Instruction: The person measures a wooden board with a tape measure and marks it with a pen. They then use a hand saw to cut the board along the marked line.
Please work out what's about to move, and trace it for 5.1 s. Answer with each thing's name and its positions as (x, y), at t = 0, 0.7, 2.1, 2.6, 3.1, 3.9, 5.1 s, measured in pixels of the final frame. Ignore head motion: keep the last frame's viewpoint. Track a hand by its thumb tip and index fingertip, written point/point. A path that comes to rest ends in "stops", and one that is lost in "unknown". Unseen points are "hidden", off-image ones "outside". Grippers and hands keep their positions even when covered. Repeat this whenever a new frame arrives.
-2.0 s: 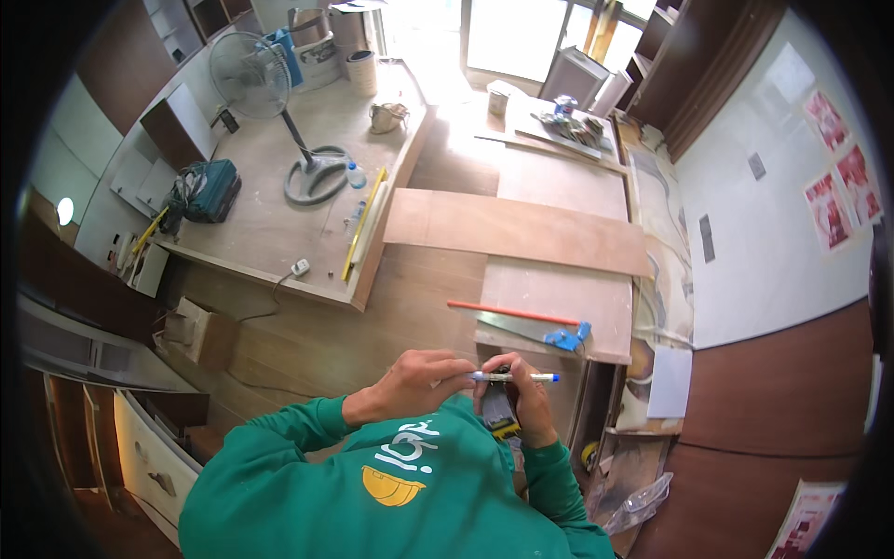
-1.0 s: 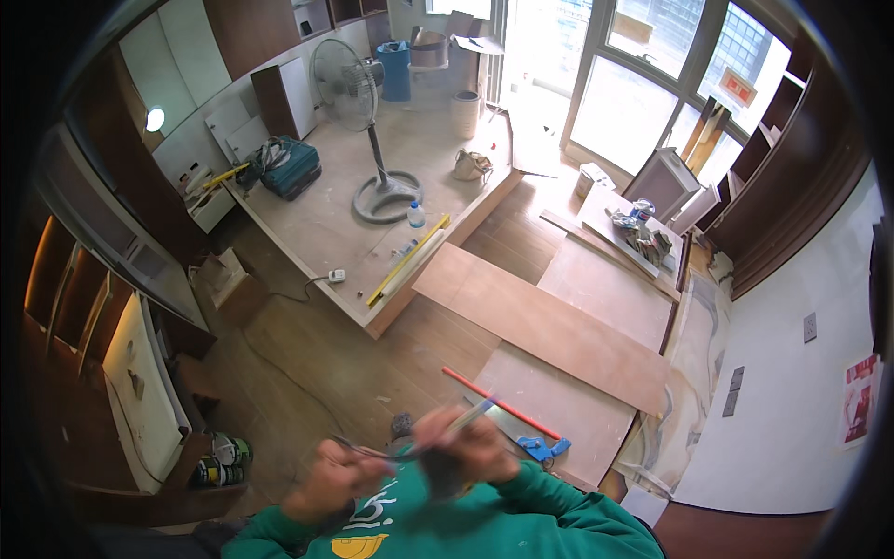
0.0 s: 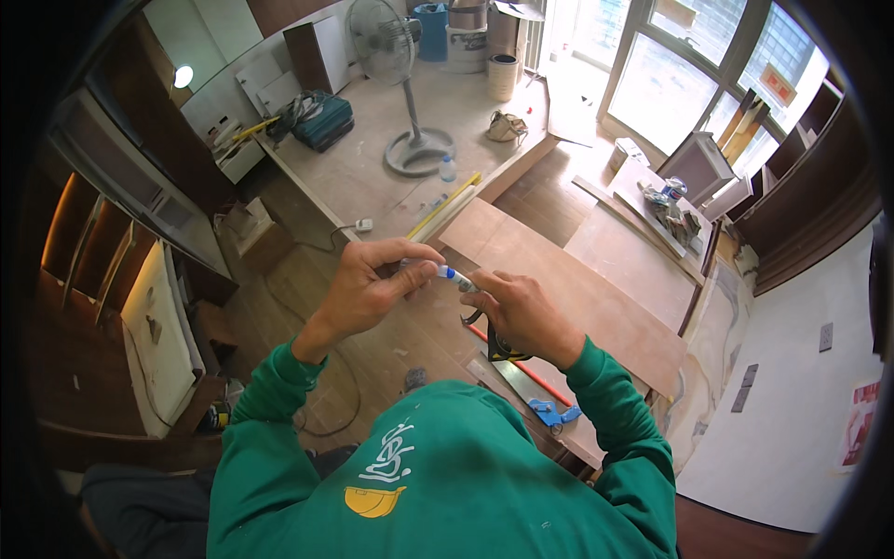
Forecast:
white pen with blue end: (460, 279) (459, 291) (593, 298) (513, 253) (513, 264) (545, 297) (629, 246)
yellow and black tape measure: (503, 344) (497, 344) (480, 299) (479, 273) (480, 272) (514, 309) (507, 248)
left hand: (434, 269)/(440, 261) (444, 291)/(449, 280) (469, 280)/(496, 278) (492, 235)/(503, 273) (482, 271)/(485, 280) (511, 318)/(505, 311) (509, 257)/(505, 252)
right hand: (466, 301)/(471, 286) (473, 312)/(475, 293) (591, 292)/(578, 292) (496, 265)/(492, 259) (495, 264)/(493, 268) (526, 304)/(524, 311) (627, 280)/(630, 266)

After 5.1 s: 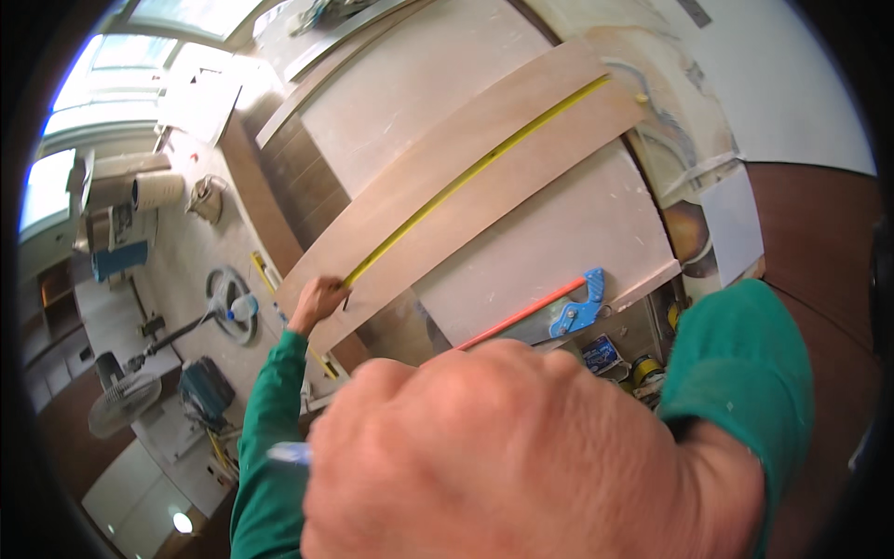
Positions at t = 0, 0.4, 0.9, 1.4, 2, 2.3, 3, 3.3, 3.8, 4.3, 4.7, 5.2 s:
white pen with blue end: (293, 453) (390, 380) (568, 232) (480, 165) (475, 152) (471, 154) (434, 171) (426, 178) (428, 178) (427, 178) (427, 176) (444, 160)
yellow and black tape measure: (338, 288) (356, 247) (336, 262) (323, 279) (329, 273) (324, 273) (324, 270) (323, 271) (325, 270) (314, 284) (297, 299) (296, 298)
left hand: (350, 290)/(344, 288) (366, 249)/(361, 247) (345, 254)/(337, 263) (333, 270)/(325, 275) (340, 263)/(325, 264) (337, 258)/(319, 259) (337, 256)/(324, 256) (339, 255)/(324, 256) (339, 252)/(323, 261) (323, 271)/(312, 282) (302, 288)/(294, 306) (301, 288)/(292, 301)
right hand: (390, 445)/(352, 403) (447, 383)/(456, 375) (549, 228)/(544, 270) (443, 170)/(440, 172) (448, 156)/(441, 155) (446, 162)/(437, 158) (407, 188)/(404, 186) (399, 196)/(397, 194) (404, 196)/(399, 196) (405, 196)/(400, 195) (406, 193)/(400, 193) (421, 175)/(416, 174)

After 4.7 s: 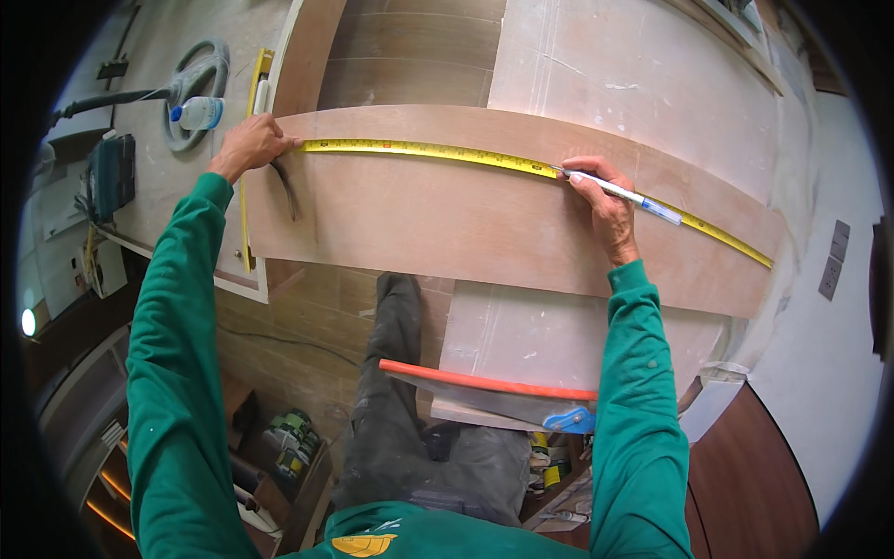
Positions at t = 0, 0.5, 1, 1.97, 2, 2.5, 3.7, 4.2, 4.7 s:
white pen with blue end: (619, 191) (652, 201) (702, 219) (671, 214) (670, 213) (679, 203) stops
yellow and black tape measure: (279, 150) (279, 146) (274, 147) (275, 165) stops
left hand: (299, 140)/(268, 155) (297, 138)/(270, 146) (288, 138)/(264, 146) (287, 162)/(263, 168) stops
right hand: (574, 176)/(564, 166) (610, 180)/(601, 169) (673, 195)/(663, 183) (628, 196)/(621, 192) (628, 195)/(621, 191) (636, 190)/(628, 189) (630, 191)/(621, 188) (635, 190)/(625, 186) (639, 189)/(629, 183)

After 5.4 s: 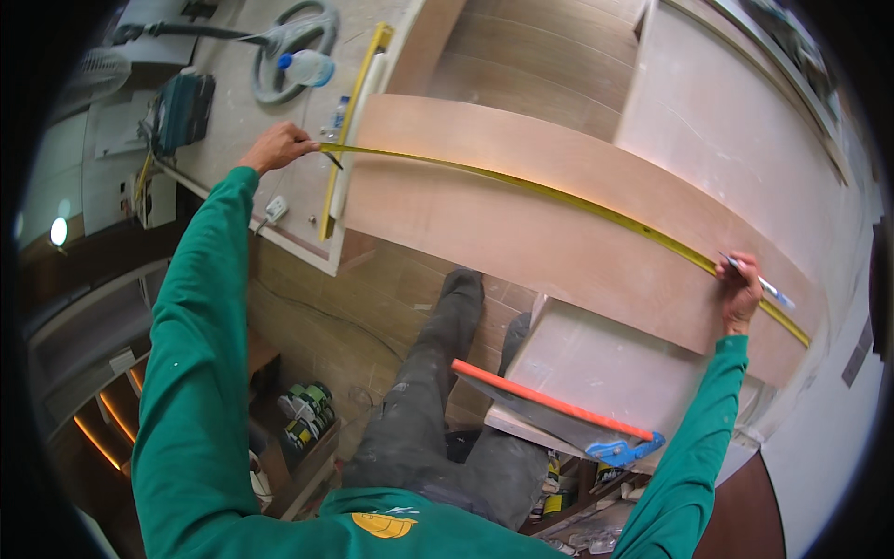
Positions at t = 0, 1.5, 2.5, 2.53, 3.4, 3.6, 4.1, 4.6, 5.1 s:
yellow and black tape measure: (304, 147) (331, 136) (341, 136) (341, 136) (352, 141) stops
left hand: (318, 144)/(305, 147) (340, 136)/(330, 129) (353, 133)/(335, 136) (354, 133)/(337, 136) (358, 138)/(348, 136) stops
right hand: (743, 262)/(733, 252) (765, 267)/(758, 259) stops

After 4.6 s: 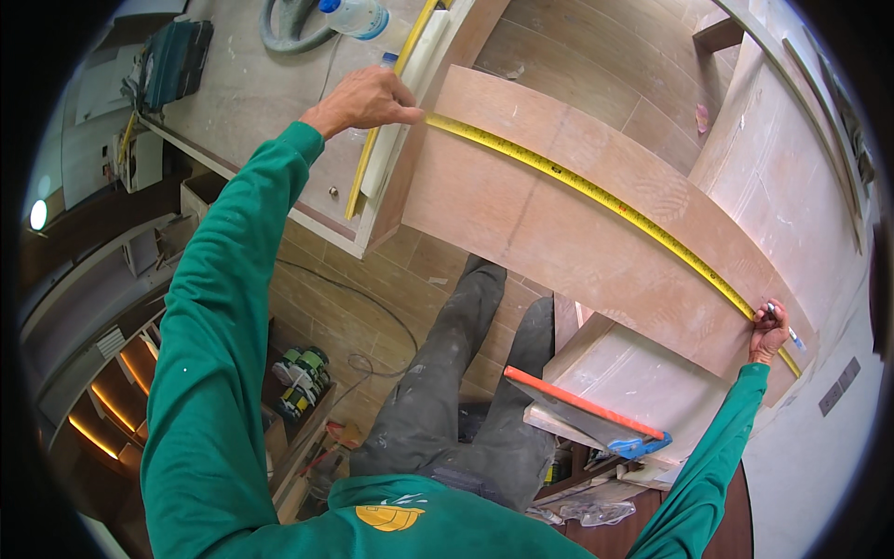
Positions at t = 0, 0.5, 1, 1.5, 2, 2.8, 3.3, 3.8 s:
yellow and black tape measure: (407, 113) (408, 114) (405, 112) (405, 111) (406, 111) (400, 108) (387, 105) (462, 120)
left hand: (414, 115)/(400, 107) (414, 116)/(401, 106) (413, 115)/(401, 105) (413, 115)/(400, 104) (413, 113)/(401, 102) (413, 110)/(404, 102) (397, 105)/(389, 100) (472, 125)/(467, 119)

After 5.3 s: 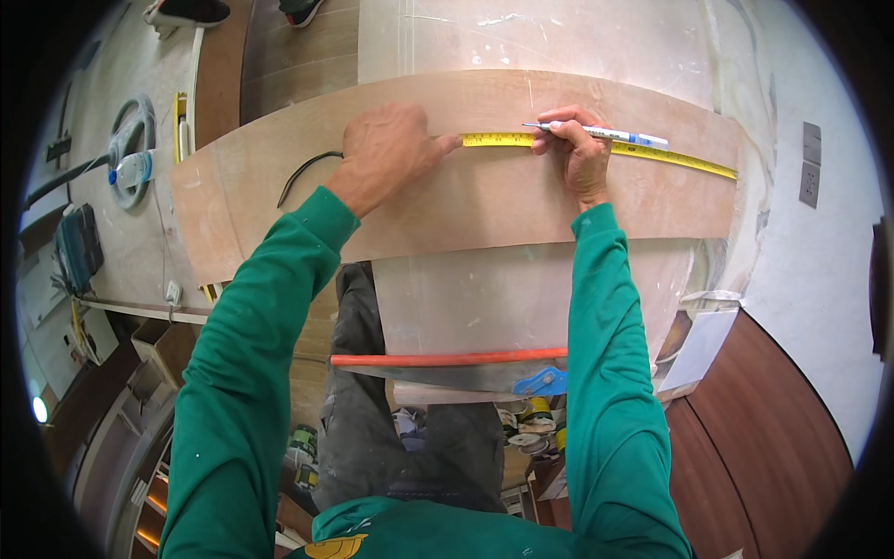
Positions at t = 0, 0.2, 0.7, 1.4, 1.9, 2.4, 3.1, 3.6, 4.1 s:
white pen with blue end: (601, 133) (598, 134) (559, 126) (547, 127) (546, 128) (629, 214) (566, 257) (549, 239) (546, 236)
yellow and black tape measure: (433, 143) (434, 143) (438, 144) (438, 146) (438, 145) (463, 168) (437, 240) stops
left hand: (454, 143)/(406, 155) (457, 140)/(408, 148) (461, 144)/(410, 139) (456, 145)/(417, 140) (460, 146)/(414, 139) (484, 171)/(432, 177) (456, 239)/(415, 242) (449, 238)/(418, 232) (450, 238)/(419, 231)
right hand: (555, 124)/(541, 119) (553, 125)/(541, 119) (504, 119)/(495, 122) (490, 125)/(485, 127) (489, 125)/(485, 127) (588, 185)/(572, 178) (514, 242)/(507, 240) (498, 229)/(492, 228) (497, 228)/(491, 228)

